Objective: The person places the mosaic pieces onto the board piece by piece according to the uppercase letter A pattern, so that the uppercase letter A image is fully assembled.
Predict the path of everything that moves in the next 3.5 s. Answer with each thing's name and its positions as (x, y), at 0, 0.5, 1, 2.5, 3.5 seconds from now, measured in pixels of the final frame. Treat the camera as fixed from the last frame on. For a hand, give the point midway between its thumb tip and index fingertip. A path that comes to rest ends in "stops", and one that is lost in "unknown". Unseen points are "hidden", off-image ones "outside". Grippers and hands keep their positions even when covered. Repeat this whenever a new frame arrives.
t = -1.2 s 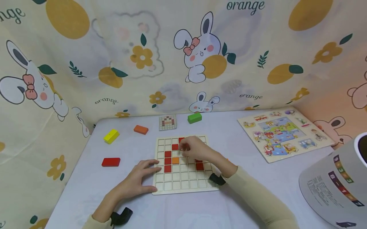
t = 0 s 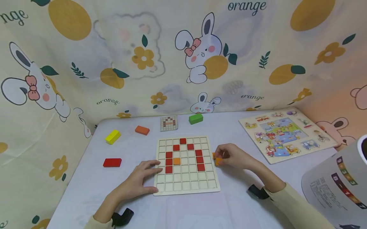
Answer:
orange square mosaic tile: (218, 162) (186, 159) stops
right hand: (220, 161) (188, 157) (186, 161) (219, 155) unknown

